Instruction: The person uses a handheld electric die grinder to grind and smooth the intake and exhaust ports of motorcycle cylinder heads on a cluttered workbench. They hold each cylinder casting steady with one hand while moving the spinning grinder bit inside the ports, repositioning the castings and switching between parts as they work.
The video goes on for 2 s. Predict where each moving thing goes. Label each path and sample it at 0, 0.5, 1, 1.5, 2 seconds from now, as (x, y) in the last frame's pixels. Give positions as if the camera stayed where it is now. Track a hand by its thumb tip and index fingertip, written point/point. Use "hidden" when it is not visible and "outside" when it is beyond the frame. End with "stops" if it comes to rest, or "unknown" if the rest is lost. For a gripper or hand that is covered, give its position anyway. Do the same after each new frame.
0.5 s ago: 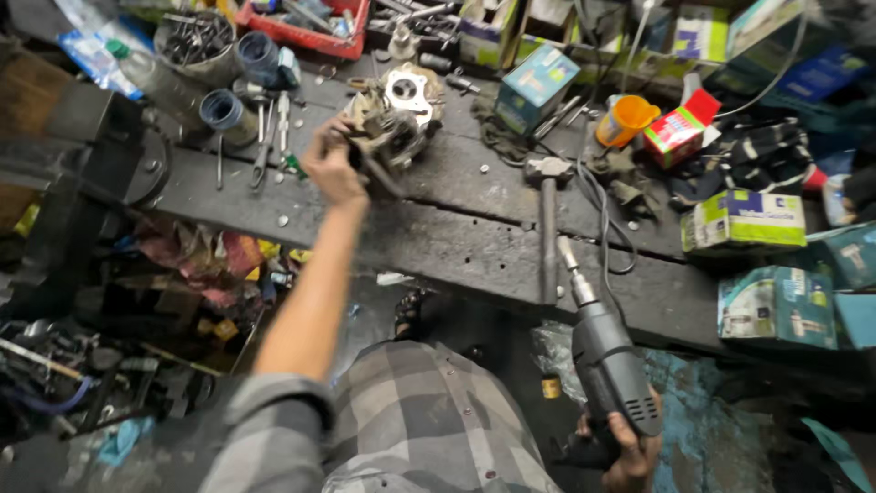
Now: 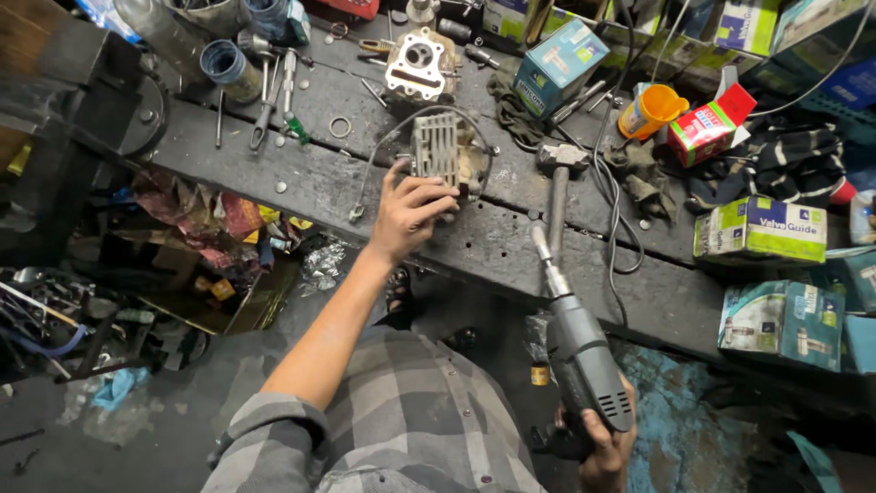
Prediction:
gray electric die grinder: (586, 359) (610, 378) (601, 350) (582, 345) (540, 359)
grimy finned cylinder head with attached tube: (443, 155) (452, 163) (387, 156) (365, 188) (372, 196)
left hand: (438, 213)/(453, 203) (430, 218)/(444, 211) (370, 217)/(382, 201) (380, 249)/(384, 235) (368, 245)/(361, 246)
right hand: (588, 416)/(600, 369) (611, 439)/(627, 394) (611, 408)/(612, 367) (603, 405)/(597, 354) (559, 414)/(567, 357)

